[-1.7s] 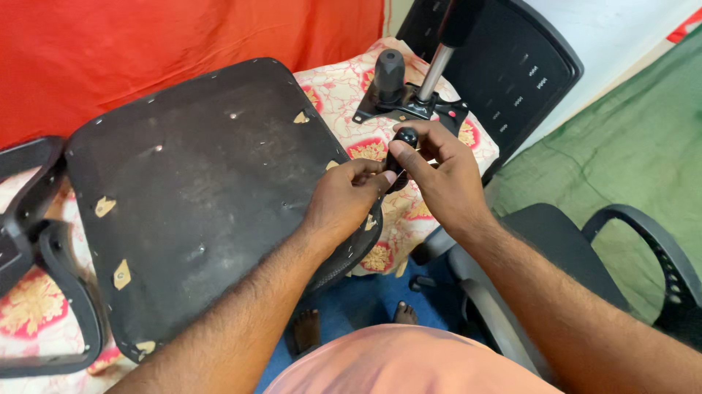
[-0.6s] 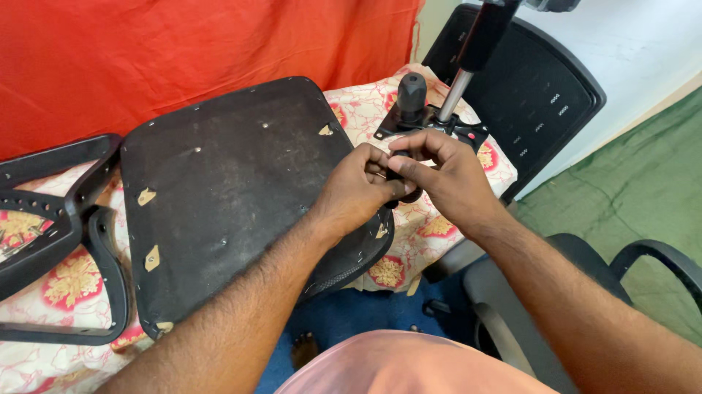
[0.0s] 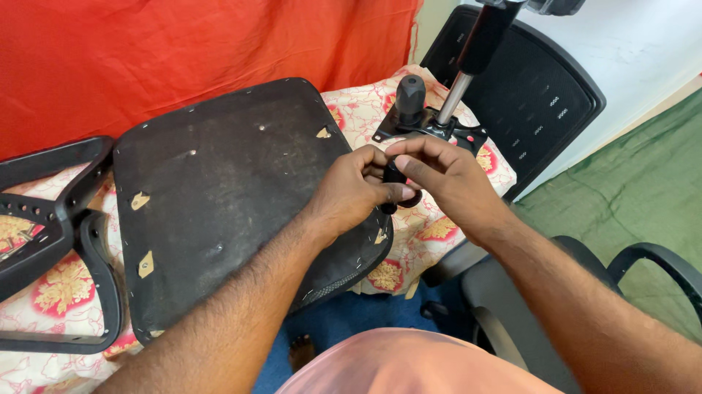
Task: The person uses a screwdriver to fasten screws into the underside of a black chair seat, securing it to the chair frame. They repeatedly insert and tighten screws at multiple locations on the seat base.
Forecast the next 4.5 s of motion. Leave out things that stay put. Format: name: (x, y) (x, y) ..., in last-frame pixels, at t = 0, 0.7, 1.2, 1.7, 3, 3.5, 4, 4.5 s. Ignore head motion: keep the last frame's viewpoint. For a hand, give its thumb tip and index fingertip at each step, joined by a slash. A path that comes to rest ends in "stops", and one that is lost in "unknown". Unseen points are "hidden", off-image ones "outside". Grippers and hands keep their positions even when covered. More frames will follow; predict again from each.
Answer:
left hand: (405, 191)/(398, 174) (407, 190)/(410, 171) (401, 189)/(395, 173) (403, 199)/(415, 170) (388, 198)/(380, 162) (399, 188)/(390, 172) (394, 185)/(393, 172) (393, 183)/(398, 165)
right hand: (403, 162)/(389, 153) (407, 166)/(388, 165) (400, 188)/(396, 165) (405, 187)/(404, 167) (390, 166)/(372, 168) (384, 163)/(384, 156) (393, 154)/(373, 164) (392, 159)/(370, 163)

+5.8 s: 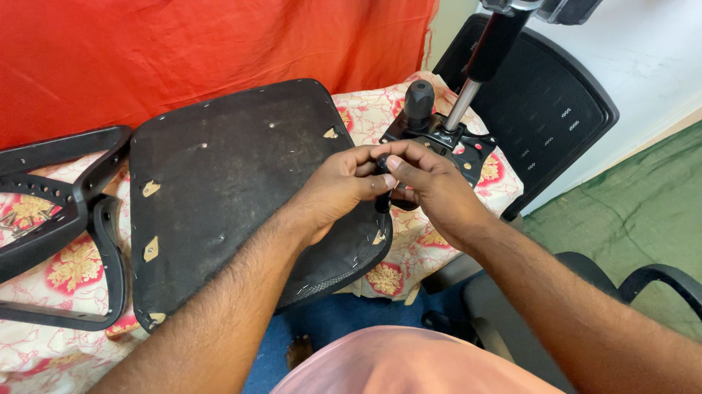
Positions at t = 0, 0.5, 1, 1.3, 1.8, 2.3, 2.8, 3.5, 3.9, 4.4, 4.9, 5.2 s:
left hand: (391, 181)/(400, 160) (394, 179)/(391, 161) (399, 173)/(397, 161) (401, 175)/(396, 162) (394, 182)/(390, 164) (393, 175)/(397, 162) (392, 176)/(397, 160) (392, 175)/(395, 163) (392, 171)/(388, 159) (392, 181)/(382, 165) (391, 176)/(398, 152) (390, 181)/(383, 161)
right hand: (392, 157)/(375, 156) (385, 153)/(386, 149) (405, 143)/(382, 153) (389, 149)/(385, 148) (387, 157)/(390, 145) (398, 149)/(379, 146) (395, 150)/(378, 151) (397, 147)/(374, 151) (386, 147)/(380, 148) (380, 155)/(382, 150) (401, 145)/(375, 154) (379, 160)/(382, 148)

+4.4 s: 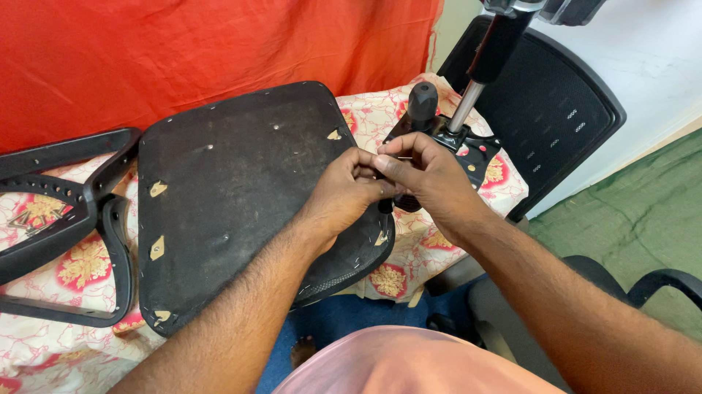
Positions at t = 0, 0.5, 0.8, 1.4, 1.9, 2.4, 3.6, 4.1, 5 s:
black-handled screwdriver: (386, 195) (388, 182) (385, 190) (386, 192) (389, 184) stops
left hand: (394, 186)/(385, 169) (393, 181)/(400, 157) (392, 186)/(385, 166) (390, 182)/(384, 166) (389, 174)/(390, 153) (393, 186)/(390, 170) (389, 173)/(389, 162) (392, 181)/(387, 155) (388, 175)/(387, 155)
right hand: (382, 160)/(384, 154) (403, 150)/(378, 158) (381, 165)/(384, 153) (385, 159)/(386, 147) (398, 156)/(382, 145) (385, 167)/(387, 150) (401, 151)/(385, 147) (390, 164)/(379, 147) (396, 153)/(387, 140)

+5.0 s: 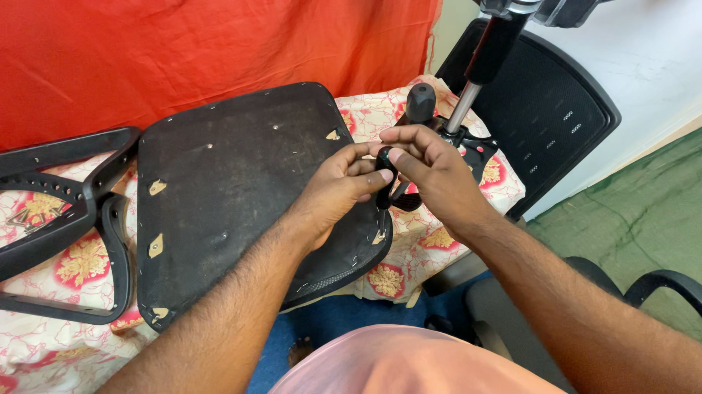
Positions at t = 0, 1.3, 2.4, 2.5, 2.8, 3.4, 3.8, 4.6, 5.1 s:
left hand: (386, 175)/(384, 156) (393, 182)/(393, 163) (386, 168)/(390, 167) (387, 169)/(392, 167) (391, 180)/(389, 174) (388, 172)/(384, 170) (385, 169)/(386, 162) (390, 173)/(394, 165) (391, 180)/(386, 171)
right hand: (394, 152)/(385, 140) (383, 167)/(382, 152) (399, 151)/(379, 142) (398, 152)/(378, 142) (380, 164)/(384, 150) (385, 160)/(380, 143) (393, 156)/(377, 144) (391, 158)/(378, 142) (385, 163)/(377, 149)

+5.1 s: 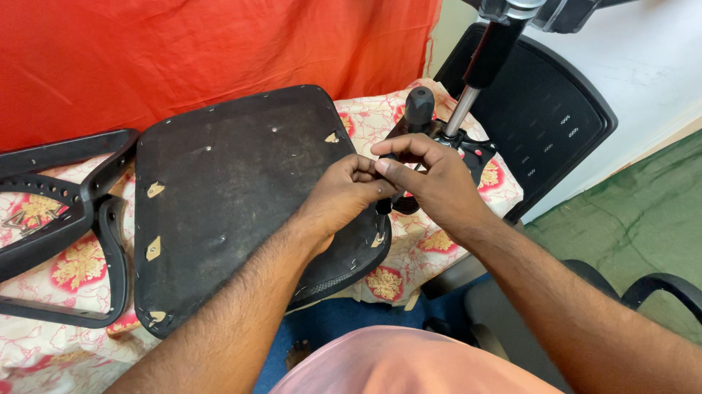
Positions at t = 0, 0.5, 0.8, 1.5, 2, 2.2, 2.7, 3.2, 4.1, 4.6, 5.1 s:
left hand: (392, 184)/(387, 174) (391, 178)/(386, 173) (391, 178)/(392, 168) (392, 179)/(394, 161) (388, 187)/(387, 169) (389, 181)/(391, 161) (389, 185)/(388, 165) (388, 173)/(388, 157) (387, 179)/(383, 163) (387, 179)/(388, 156) (392, 190)/(390, 168)
right hand: (386, 166)/(378, 152) (388, 161)/(382, 150) (388, 160)/(381, 149) (389, 162)/(379, 149) (384, 169)/(379, 157) (385, 164)/(374, 152) (385, 164)/(379, 152) (397, 154)/(383, 146) (392, 153)/(382, 146) (393, 158)/(386, 145) (383, 164)/(378, 155)

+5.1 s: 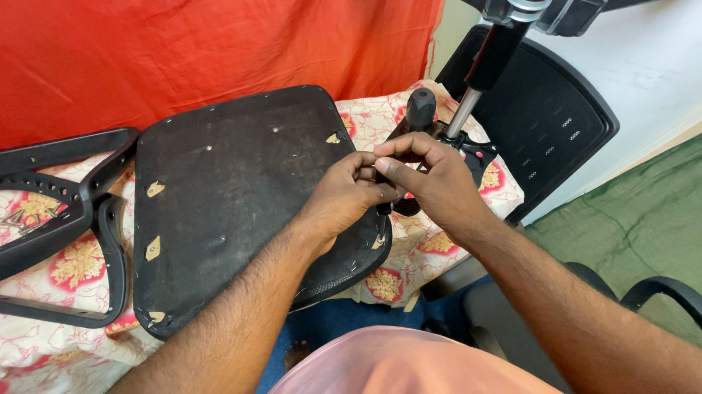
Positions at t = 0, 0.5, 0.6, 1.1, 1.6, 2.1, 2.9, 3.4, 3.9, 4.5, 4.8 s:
black-handled screwdriver: (385, 184) (388, 179) (386, 182) (390, 182) (387, 180) (387, 182) (391, 177) (431, 189) (447, 187) (403, 168) (381, 191)
small metal screw: hidden hidden hidden hidden hidden hidden hidden (375, 236) (378, 231) (304, 226) hidden
left hand: (394, 190)/(391, 169) (391, 187)/(385, 163) (395, 189)/(390, 168) (389, 179)/(386, 156) (393, 182)/(391, 164) (396, 189)/(393, 169) (394, 201)/(392, 177) (370, 250)/(363, 228) (393, 236)/(388, 234) (301, 218)/(314, 230) (268, 221)/(259, 230)
right hand: (384, 164)/(379, 155) (393, 154)/(387, 148) (389, 163)/(386, 156) (399, 149)/(387, 148) (392, 161)/(382, 153) (389, 163)/(383, 154) (388, 175)/(384, 157) (464, 153)/(462, 153) (489, 152)/(483, 155) (434, 170)/(424, 178) (390, 194)/(386, 198)

